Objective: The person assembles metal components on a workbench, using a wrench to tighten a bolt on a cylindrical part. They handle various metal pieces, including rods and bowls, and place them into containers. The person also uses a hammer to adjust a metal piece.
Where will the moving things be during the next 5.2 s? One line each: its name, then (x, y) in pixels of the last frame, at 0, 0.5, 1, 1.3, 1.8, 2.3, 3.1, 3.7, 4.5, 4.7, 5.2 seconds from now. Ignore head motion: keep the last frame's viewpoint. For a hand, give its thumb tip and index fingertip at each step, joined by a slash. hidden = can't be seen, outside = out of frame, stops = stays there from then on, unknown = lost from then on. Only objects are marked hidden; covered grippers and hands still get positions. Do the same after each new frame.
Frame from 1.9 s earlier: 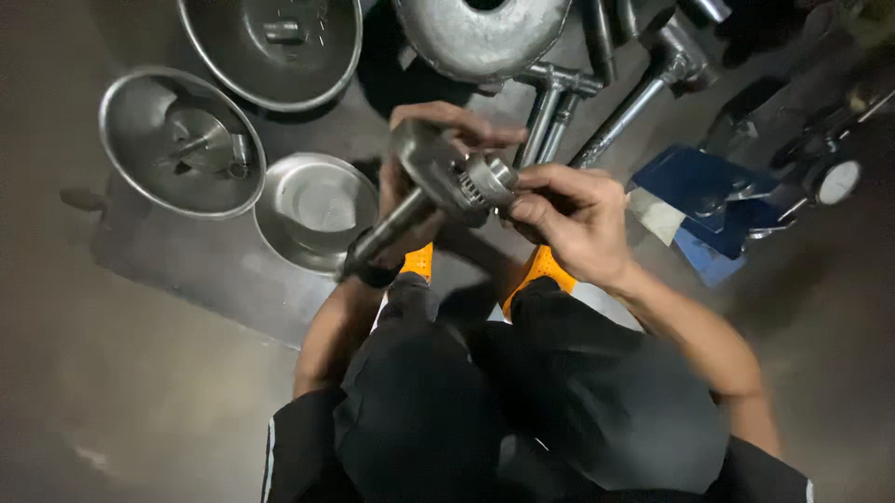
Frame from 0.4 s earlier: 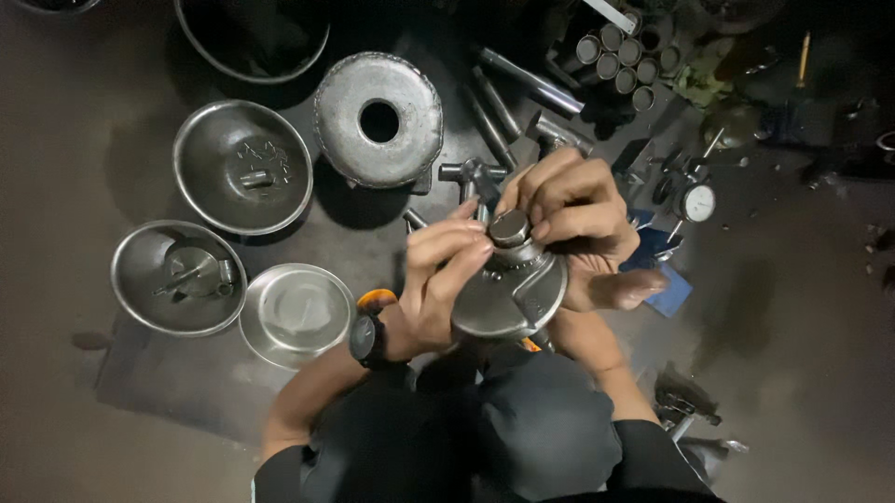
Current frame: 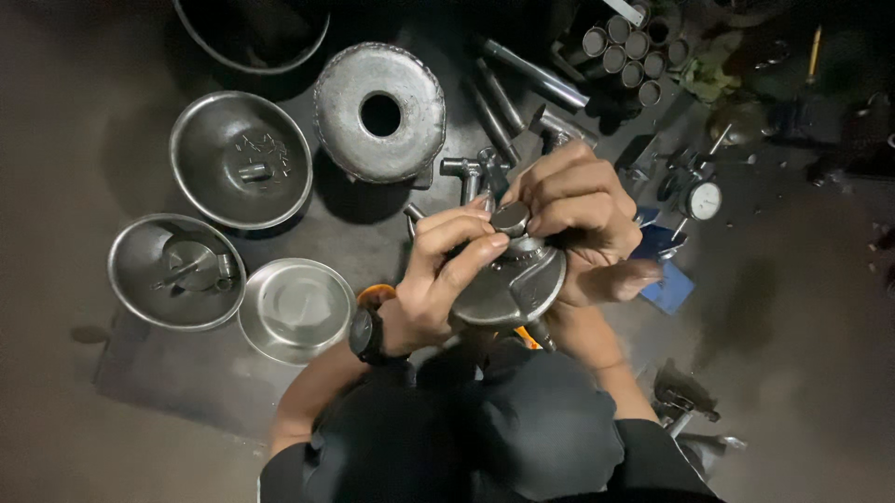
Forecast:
steel crankshaft half with connecting rod: (510, 277) (504, 273) (493, 269) (489, 264) (500, 264) (389, 262) (302, 267) (295, 335) (189, 185) (83, 304) (376, 122)
left hand: (509, 305)/(504, 244) (509, 274)/(505, 243) (496, 280)/(490, 238) (490, 274)/(487, 234) (507, 285)/(501, 239) (345, 219)/(361, 241) (267, 261)/(287, 225) (176, 288)/(318, 269) (8, 172)/(144, 184) outside/(102, 211) (311, 127)/(331, 47)
right hand: (651, 297)/(531, 237) (640, 268)/(523, 239) (621, 247)/(510, 234) (615, 234)/(507, 231) (614, 269)/(522, 239) (387, 224)/(360, 177) unknown

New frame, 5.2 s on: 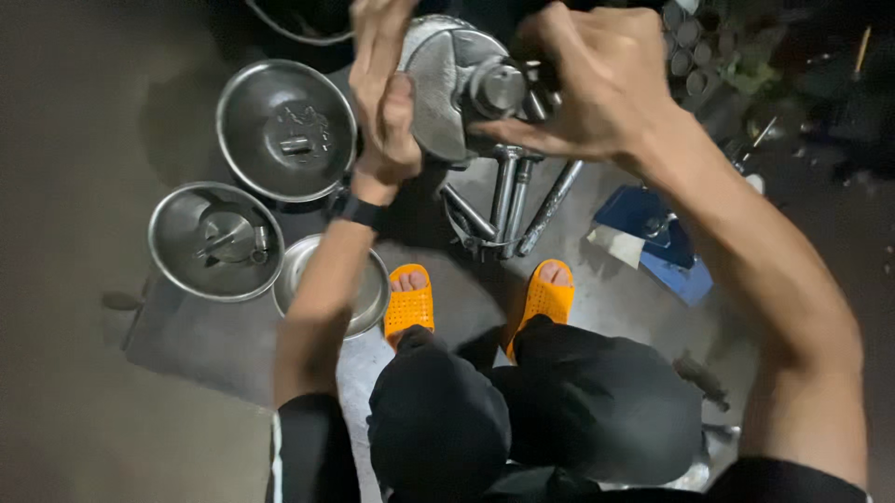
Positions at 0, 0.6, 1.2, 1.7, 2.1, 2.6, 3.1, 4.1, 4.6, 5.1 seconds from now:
steel crankshaft half with connecting rod: (461, 95) (448, 81) (451, 86) stops
large steel hammer: (562, 190) (578, 139) (585, 179) (517, 63) (594, 174) (574, 170) stops
shallow empty steel bowl: (331, 285) (331, 285) (331, 285) (331, 285) (331, 285) (331, 285) (321, 340) (583, 176) (602, 229) (468, 274)
left hand: (403, 98)/(423, 16) (483, 128)/(409, 54) (484, 96)/(457, 51) (471, 93)/(452, 55) (476, 89)/(452, 46) (311, 331)/(297, 341) (303, 386)/(307, 385) (502, 205)/(513, 189) (521, 268)/(510, 195) (408, 290)/(399, 306)
right hand: (469, 139)/(527, 58) (578, 84)/(593, 67) (591, 151)/(615, 135) (520, 86)/(528, 89) (583, 161)/(600, 134) (564, 165)/(600, 146) (525, 198)/(522, 189) (575, 206)/(542, 198) (628, 191)/(615, 201) (749, 13)/(760, 16)

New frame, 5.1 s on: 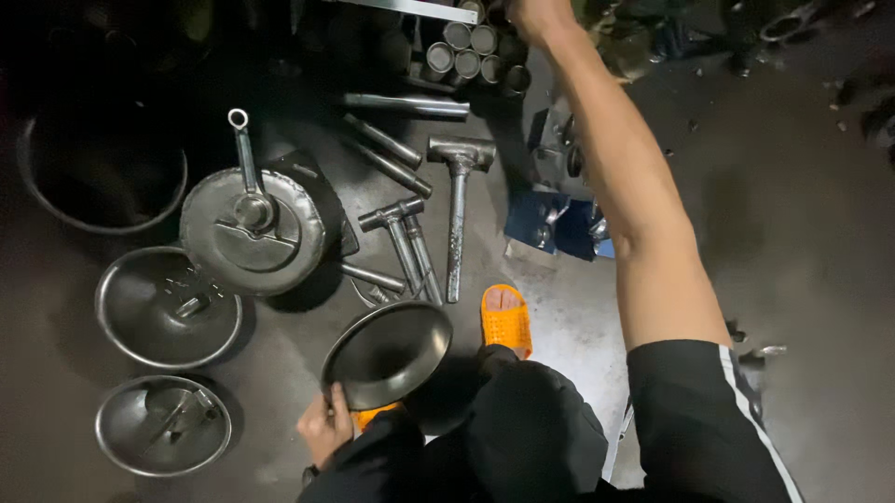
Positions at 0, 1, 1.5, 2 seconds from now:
shallow empty steel bowl: (387, 355) outside (96, 11) (89, 28)
right hand: (510, 9)/(516, 13) outside unknown

